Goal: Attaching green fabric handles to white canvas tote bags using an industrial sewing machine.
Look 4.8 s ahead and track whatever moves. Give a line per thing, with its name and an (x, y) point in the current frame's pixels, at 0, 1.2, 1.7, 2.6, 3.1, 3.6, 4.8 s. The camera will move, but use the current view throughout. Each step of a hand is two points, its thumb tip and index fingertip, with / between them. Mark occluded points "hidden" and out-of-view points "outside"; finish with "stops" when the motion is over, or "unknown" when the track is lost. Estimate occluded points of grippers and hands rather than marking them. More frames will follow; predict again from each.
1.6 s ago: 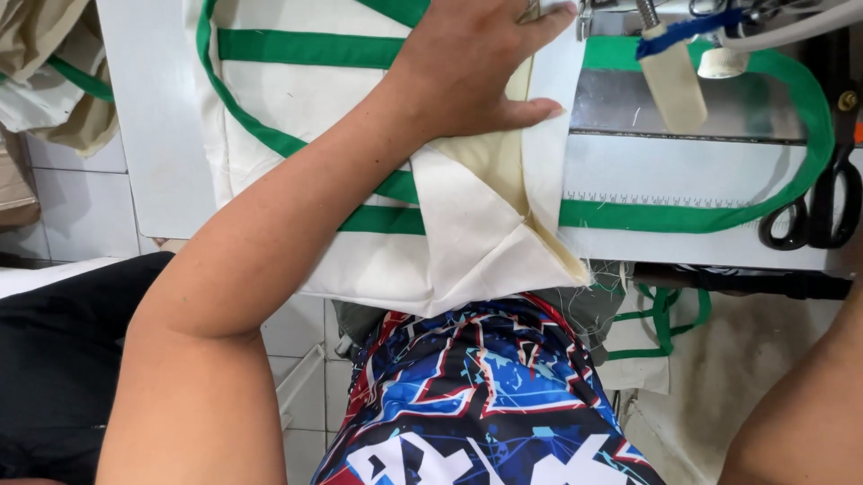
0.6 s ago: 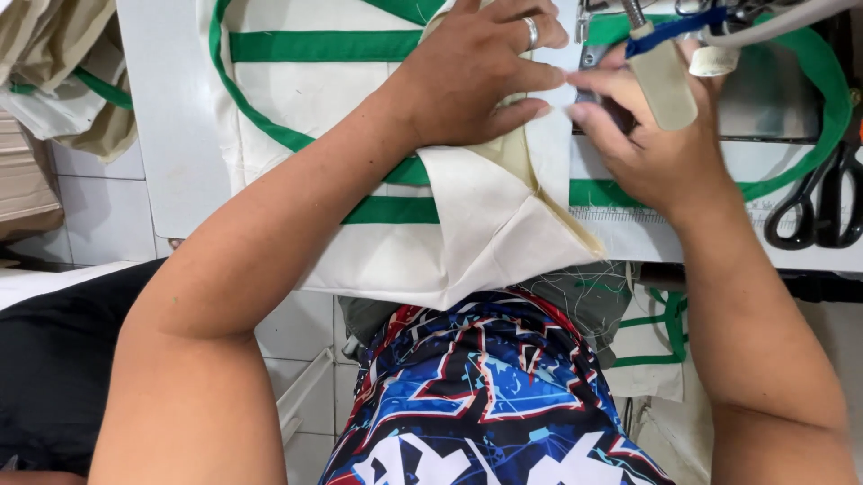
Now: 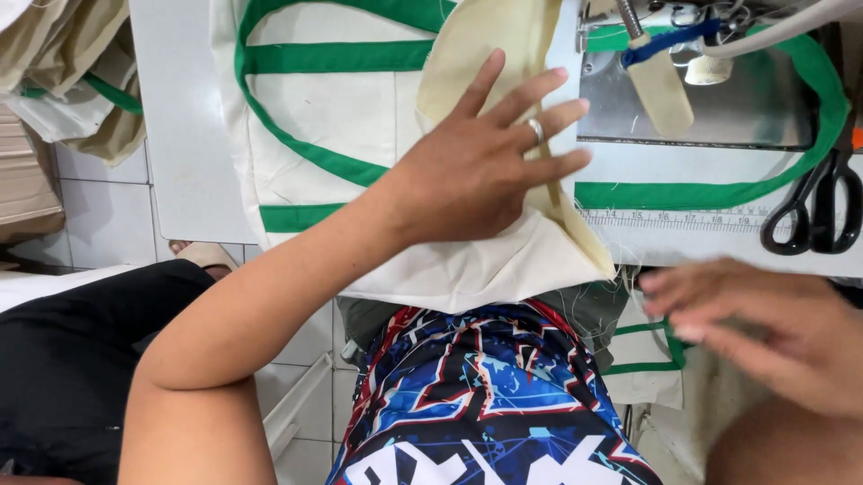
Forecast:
white canvas tote bag with green handles: (398, 141) (390, 127) (381, 81) outside (393, 10) (393, 10) (385, 13)
black tailor's scissors: (829, 168) (829, 168) (829, 168) (829, 168) outside outside outside
left hand: (523, 177)/(584, 160) (548, 167)/(559, 122) (548, 107)/(562, 55) (557, 38)/outside outside outside outside
right hand: (690, 335)/(661, 330) (589, 199)/(561, 188) (595, 150)/(570, 125) (630, 115)/(623, 63) (819, 161)/(824, 132) (810, 160)/(833, 136) (799, 243)/(817, 235)

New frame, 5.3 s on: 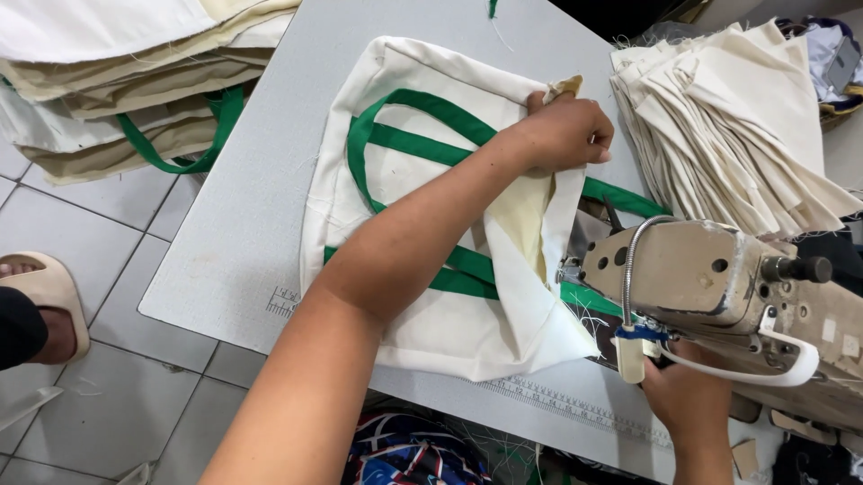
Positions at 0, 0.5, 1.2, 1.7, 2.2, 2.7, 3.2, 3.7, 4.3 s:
white canvas tote bag with green handles: (445, 209) (444, 212) (443, 213) (443, 213) (443, 213) (443, 213) (459, 222) (490, 232) (514, 253)
black tailor's scissors: (620, 236) (604, 207) (675, 425) (671, 430) (668, 435) (686, 418) (719, 430) stops
stack of cream fabric pieces: (721, 128) (721, 128) (721, 128) (767, 141) (793, 145) (770, 204) stops
left hand: (608, 154)/(587, 157) (612, 155)/(592, 159) (671, 77)/(647, 41) (829, 169)/(767, 135) (788, 151)/(767, 136) (697, 130)/(738, 115) (514, 273)/(527, 279) (629, 449)/(619, 447) (633, 456)/(626, 448)
right hand: (630, 350)/(663, 347) (600, 310)/(639, 273) (655, 451)/(662, 443) unknown

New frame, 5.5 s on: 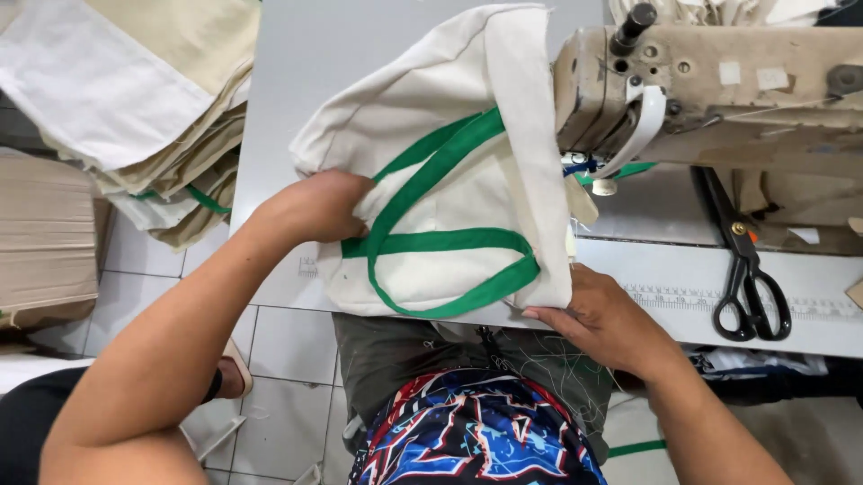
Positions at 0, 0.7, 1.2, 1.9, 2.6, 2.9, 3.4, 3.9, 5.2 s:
white canvas tote bag with green handles: (438, 175) (423, 164) (421, 182) (420, 161) (428, 160) (427, 161) (418, 191) (414, 188) (417, 194)
left hand: (361, 233)/(364, 198) (541, 310)/(529, 307) (480, 310)/(469, 286) (462, 246)/(469, 240) (445, 287)/(449, 244) (441, 262)/(429, 263) (475, 342)/(457, 351) (531, 267)/(513, 207) (504, 232)/(534, 189)
right hand: (527, 308)/(513, 297) (502, 322)/(518, 319) (535, 308)/(518, 282) (546, 277)/(549, 275) (518, 284)/(533, 258) (506, 292)/(524, 265) (512, 302)/(504, 285) (517, 330)/(512, 322) (509, 323)/(502, 318)

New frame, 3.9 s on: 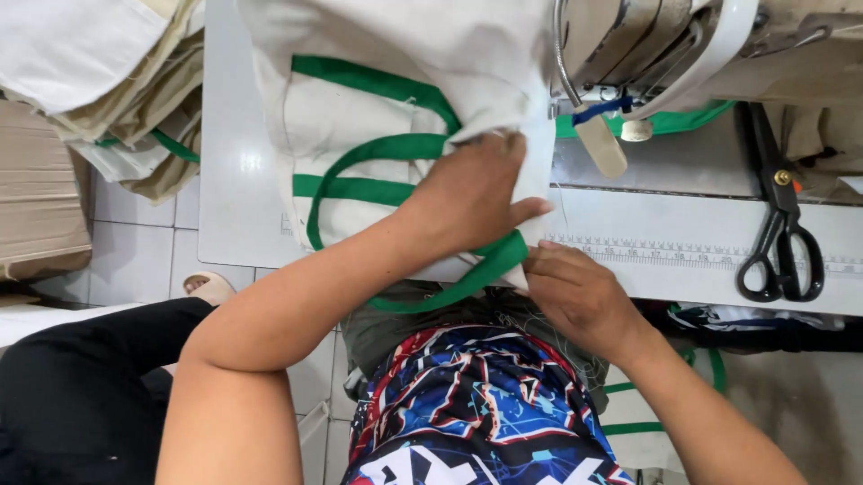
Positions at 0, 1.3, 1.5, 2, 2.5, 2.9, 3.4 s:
left hand: (536, 228)/(519, 158) (507, 186)/(544, 136) (526, 207)/(550, 197) (539, 217)/(539, 156) (538, 202)/(536, 143) (541, 190)/(534, 130) (524, 194)/(532, 177)
right hand: (518, 297)/(513, 289) (510, 290)/(503, 285) (512, 288)/(507, 280) (511, 284)/(513, 280) (513, 269)/(516, 265) (513, 257)/(515, 253) (521, 256)/(515, 246)

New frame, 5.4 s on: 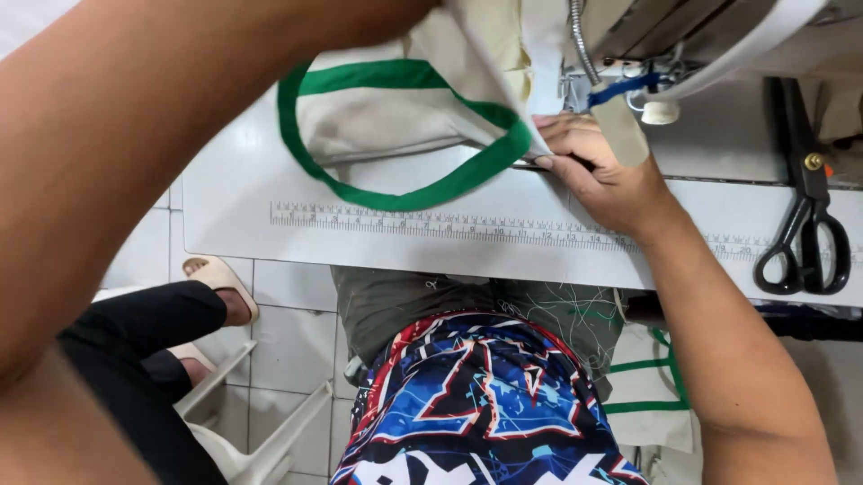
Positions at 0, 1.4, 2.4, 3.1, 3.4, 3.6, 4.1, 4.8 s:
white canvas tote bag with green handles: (418, 81) (356, 190) (360, 197) (355, 174) (358, 181) (354, 176) (356, 162) (356, 148)
right hand: (539, 158)/(537, 159) (577, 266)/(552, 258) (560, 246)/(541, 229) (564, 202)/(545, 183) (577, 200)/(548, 182) (575, 191)/(556, 177) (585, 153)/(573, 146) unknown

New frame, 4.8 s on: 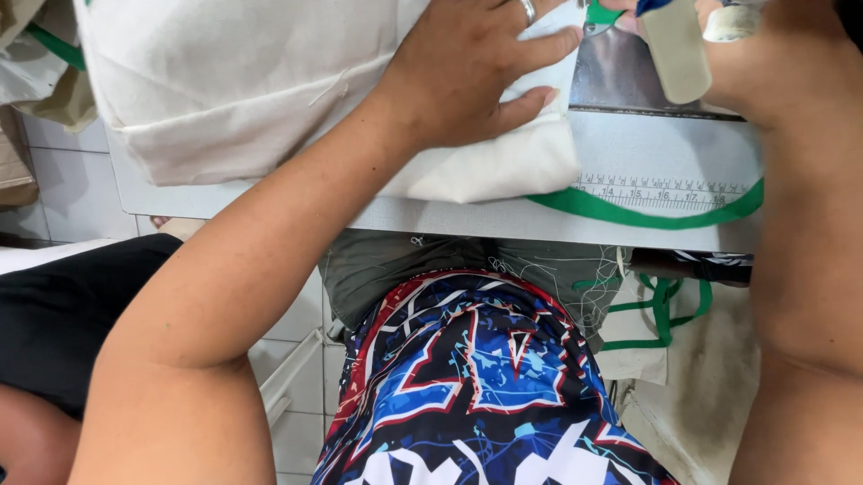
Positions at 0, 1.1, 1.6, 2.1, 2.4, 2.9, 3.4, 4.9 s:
white canvas tote bag with green handles: (324, 67) (441, 78) (402, 79) (381, 102) (365, 107) (370, 96) (374, 102) (353, 117)
left hand: (549, 93)/(569, 39) (506, 383)/(382, 384) (515, 387)/(417, 381) (543, 144)/(571, 65) (512, 157)/(525, 124) (533, 186)/(528, 199) (557, 198)/(541, 200) (556, 135)/(577, 42)

